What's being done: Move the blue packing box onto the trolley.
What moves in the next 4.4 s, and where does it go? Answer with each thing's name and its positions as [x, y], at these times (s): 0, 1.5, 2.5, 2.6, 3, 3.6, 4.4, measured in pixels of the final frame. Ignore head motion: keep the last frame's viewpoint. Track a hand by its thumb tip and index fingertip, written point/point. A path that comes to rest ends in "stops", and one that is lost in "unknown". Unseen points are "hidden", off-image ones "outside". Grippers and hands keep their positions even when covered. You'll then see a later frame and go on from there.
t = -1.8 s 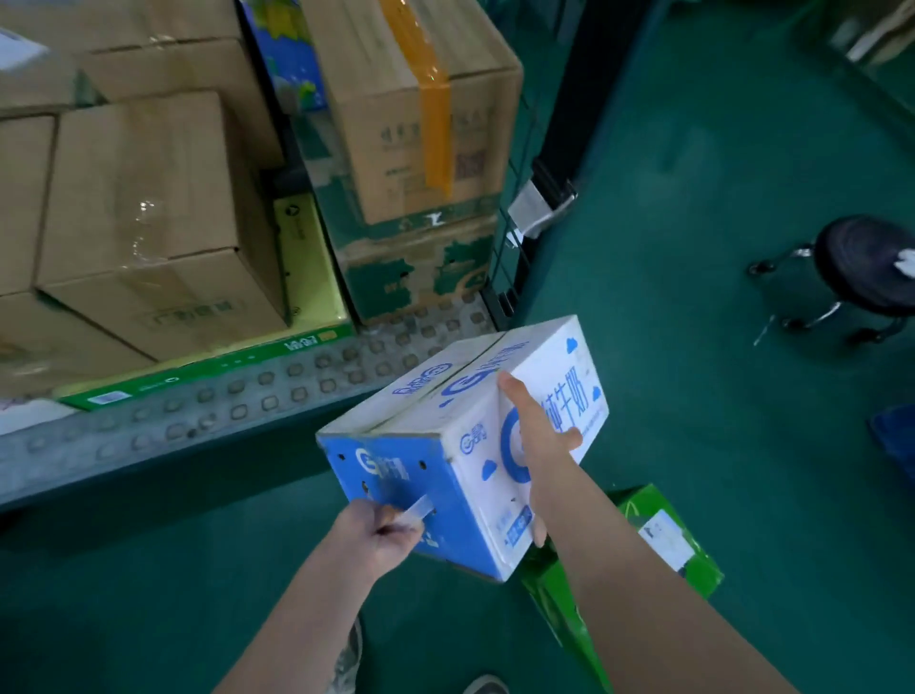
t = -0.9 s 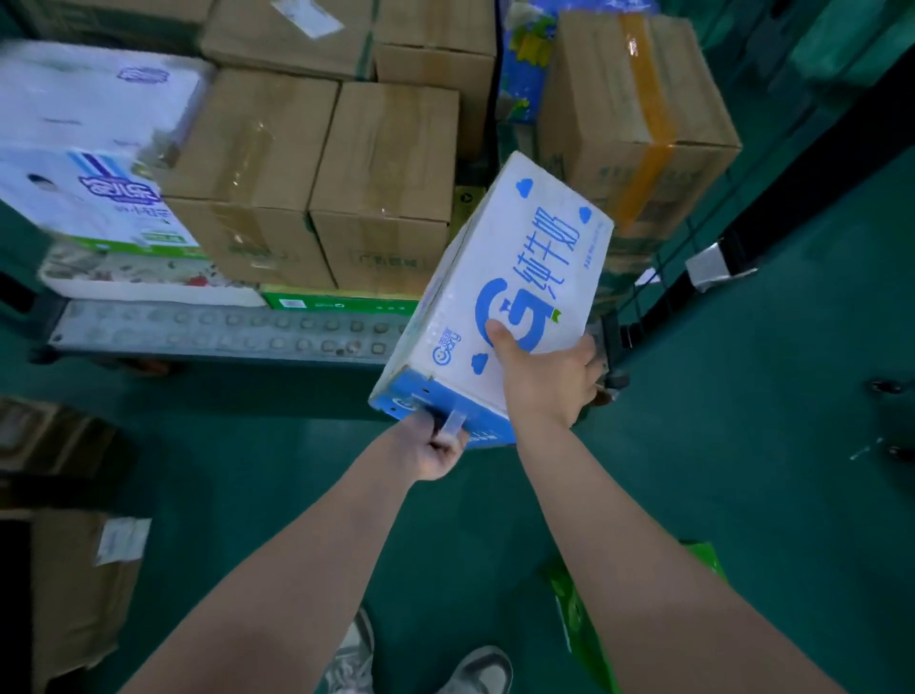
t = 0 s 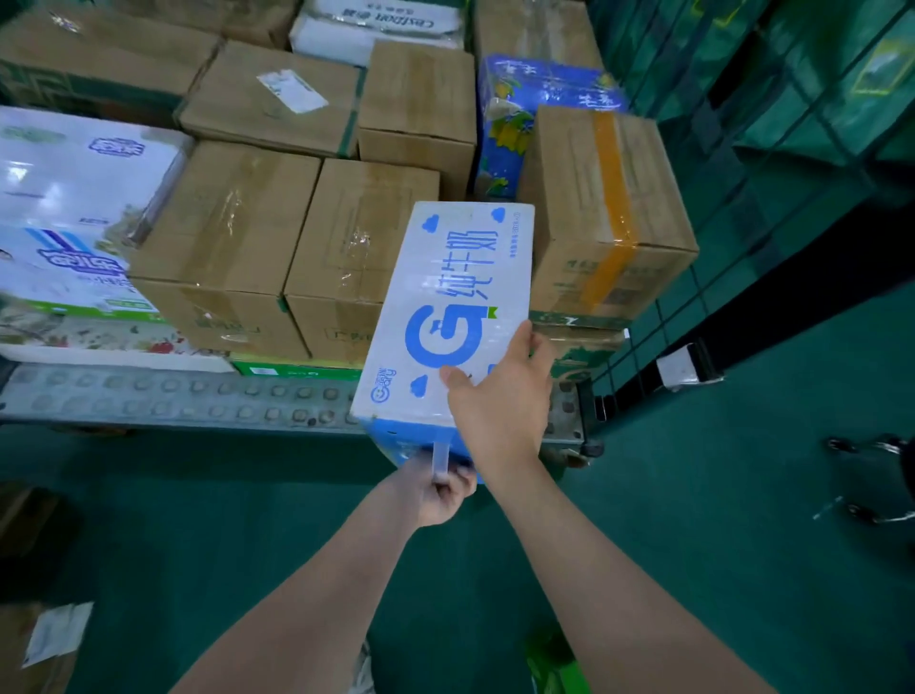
blue and white milk box: [446, 329] [493, 237] [485, 180] [488, 180] [495, 186] [510, 203] [579, 241]
left hand: [454, 456]/[459, 460] [470, 357]/[489, 345] [444, 261]/[475, 190] [445, 262]/[477, 190] [446, 260]/[478, 187] [525, 306]/[542, 247] [735, 591]/[730, 563]
right hand: [449, 359]/[531, 311] [517, 267]/[522, 231] [502, 219]/[521, 172] [503, 241]/[520, 193] [508, 266]/[530, 212] [557, 324]/[577, 286] outside

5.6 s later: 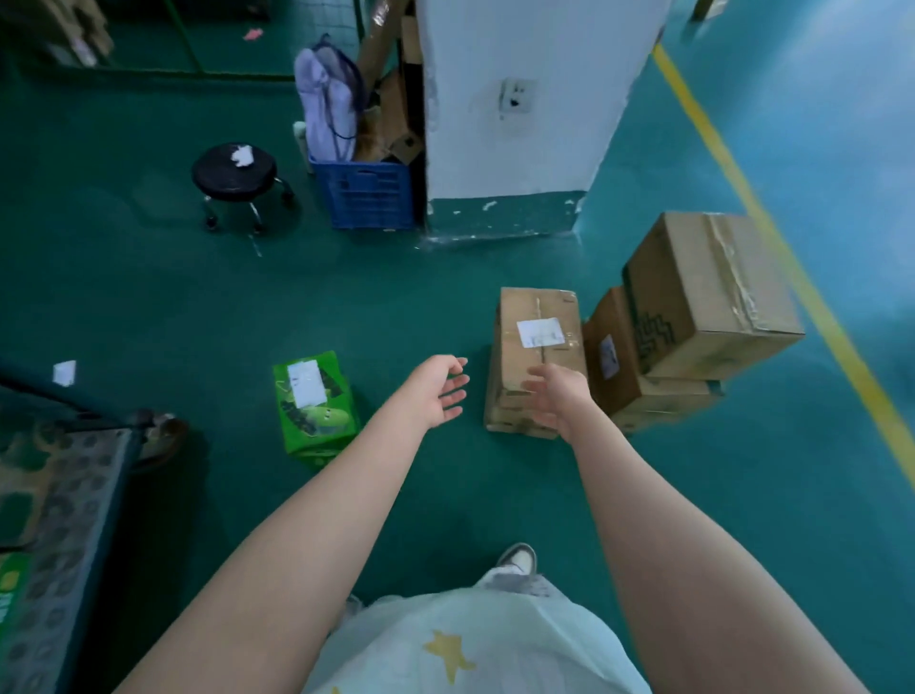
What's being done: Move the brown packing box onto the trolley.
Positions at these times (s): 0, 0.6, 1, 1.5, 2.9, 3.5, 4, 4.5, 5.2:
brown SF box with white label: [539, 343] [539, 343] [539, 343] [540, 335] [346, 411] outside outside outside hidden
left hand: [458, 374]/[471, 365] [525, 361]/[525, 359] [519, 352]/[527, 347] [516, 377]/[502, 377] [309, 461]/[293, 482] outside outside outside unknown
right hand: [539, 373]/[525, 375] [602, 370]/[588, 372] [581, 359]/[576, 363] [569, 373]/[580, 376] [383, 347]/[380, 340] [2, 673]/[24, 641] outside outside outside

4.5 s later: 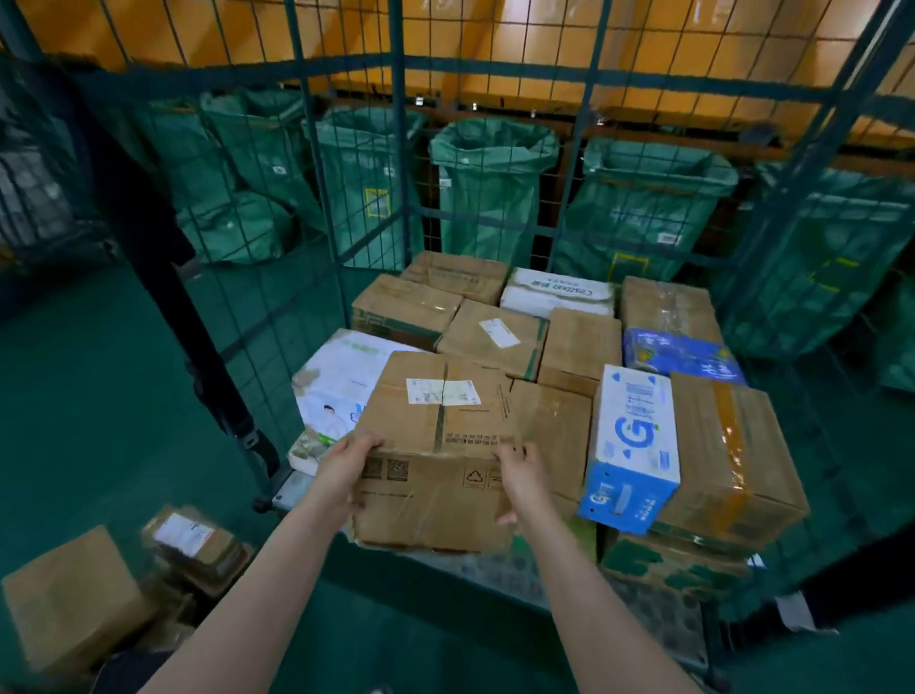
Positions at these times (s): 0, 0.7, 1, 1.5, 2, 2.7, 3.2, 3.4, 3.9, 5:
brown SF box with white label: [436, 449] [429, 322] [445, 286] [442, 249] [434, 224] [437, 243] [450, 246] [451, 251] [443, 248] [440, 234]
left hand: [381, 435]/[379, 439] [390, 298]/[387, 306] [410, 266]/[409, 273] [411, 236]/[415, 242] [404, 223]/[407, 223] [402, 234]/[395, 229] [420, 237]/[406, 214] [435, 250]/[418, 229] [415, 240]/[412, 225] [421, 216]/[433, 211]
right hand: [499, 446]/[515, 443] [472, 321]/[489, 326] [484, 285]/[497, 291] [471, 247]/[477, 252] [453, 229]/[462, 230] [431, 249]/[430, 261] [415, 249]/[410, 255] [443, 250]/[446, 257] [474, 244]/[487, 254] [472, 228]/[476, 229]

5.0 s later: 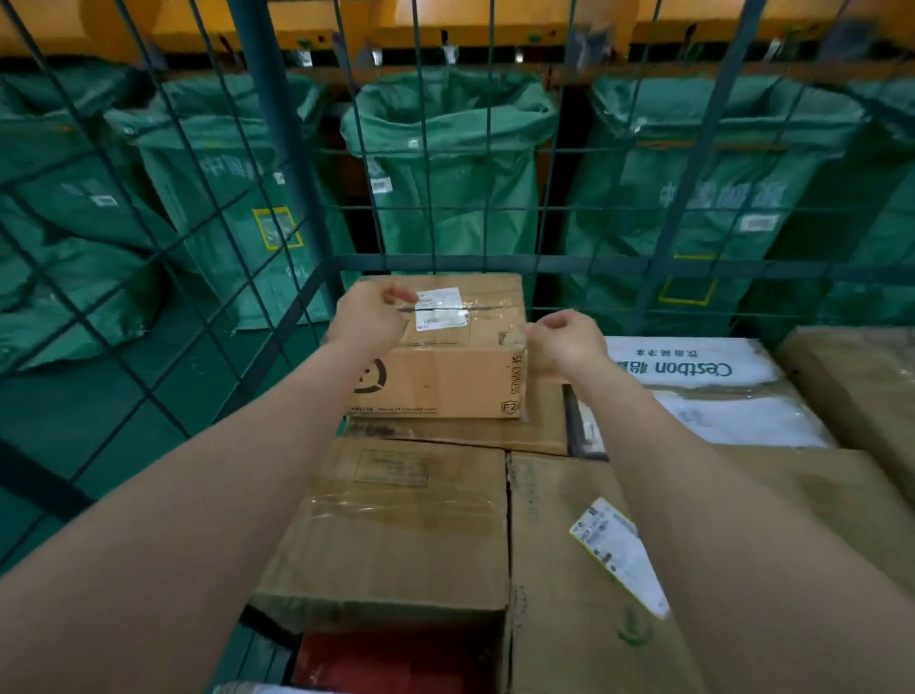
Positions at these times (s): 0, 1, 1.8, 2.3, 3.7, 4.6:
brown SF box with white label: [439, 348] [432, 371] [432, 371] [432, 371] hidden hidden

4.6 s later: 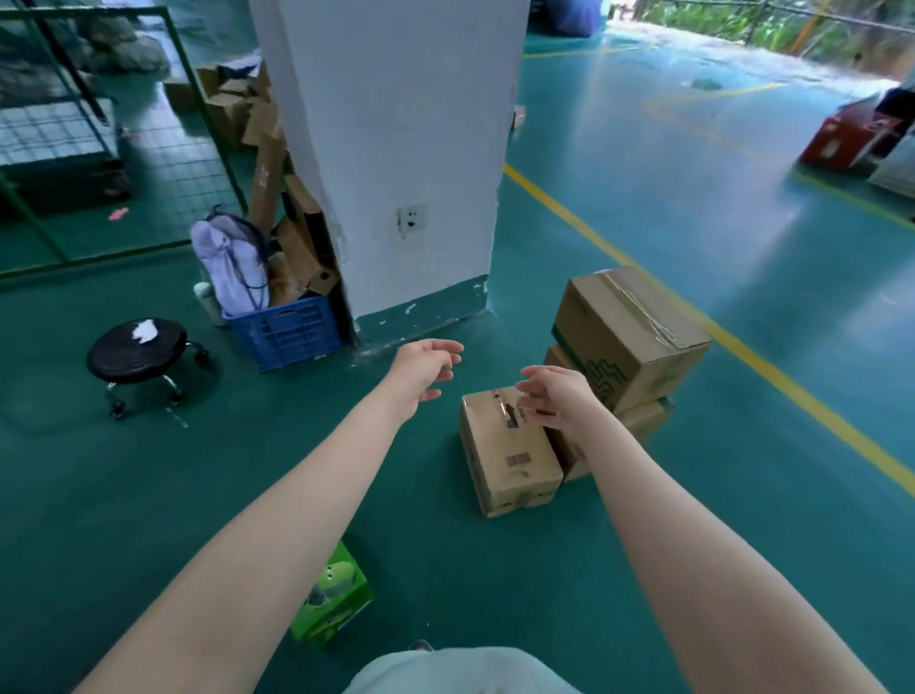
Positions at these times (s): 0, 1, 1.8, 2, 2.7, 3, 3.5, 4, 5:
brown box with barcode and blue arrow: [509, 449] [509, 449] [510, 445] [508, 443] [497, 435] [478, 395] [428, 375] [378, 443] outside
left hand: [445, 365]/[463, 350] [509, 338]/[523, 330] [490, 444]/[491, 440] [496, 476]/[480, 476] [481, 412]/[471, 424] [457, 360]/[448, 375] [399, 325]/[393, 352] [341, 418]/[325, 463] unknown
right hand: [533, 381]/[521, 376] [566, 340]/[559, 347] [544, 439]/[544, 441] [548, 465]/[563, 463] [531, 394]/[541, 391] [515, 347]/[527, 347] [474, 298]/[484, 298] [404, 329]/[402, 311] outside

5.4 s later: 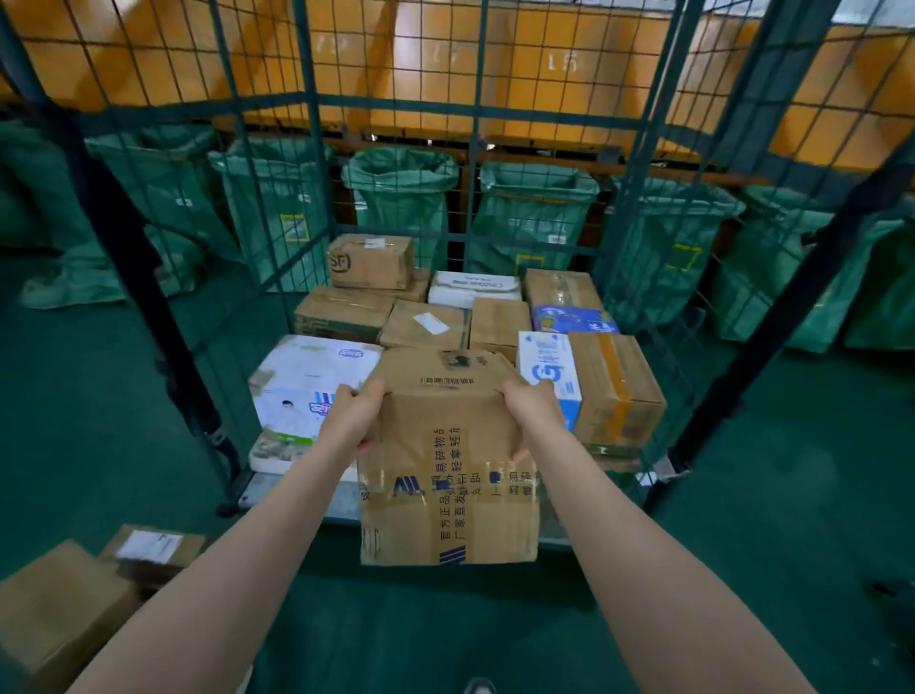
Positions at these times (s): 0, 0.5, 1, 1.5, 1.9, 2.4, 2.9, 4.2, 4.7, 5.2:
brown box with barcode and blue arrow: [449, 455] [449, 321] [437, 262] [447, 233] [463, 248] [455, 250] [453, 249] [484, 253] [452, 245] [443, 248]
left hand: [384, 381]/[368, 394] [404, 290]/[396, 300] [408, 244]/[400, 249] [419, 232]/[415, 232] [447, 240]/[441, 235] [453, 250]/[454, 240] [443, 240]/[418, 236] [449, 238]/[433, 250] [414, 234]/[402, 241] [407, 235]/[395, 239]
right hand: [510, 388]/[547, 381] [489, 287]/[511, 284] [473, 245]/[485, 248] [472, 227]/[482, 228] [474, 246]/[488, 254] [461, 254]/[474, 261] [451, 243]/[463, 252] [518, 241]/[538, 252] [485, 243]/[500, 252] [473, 243]/[488, 254]

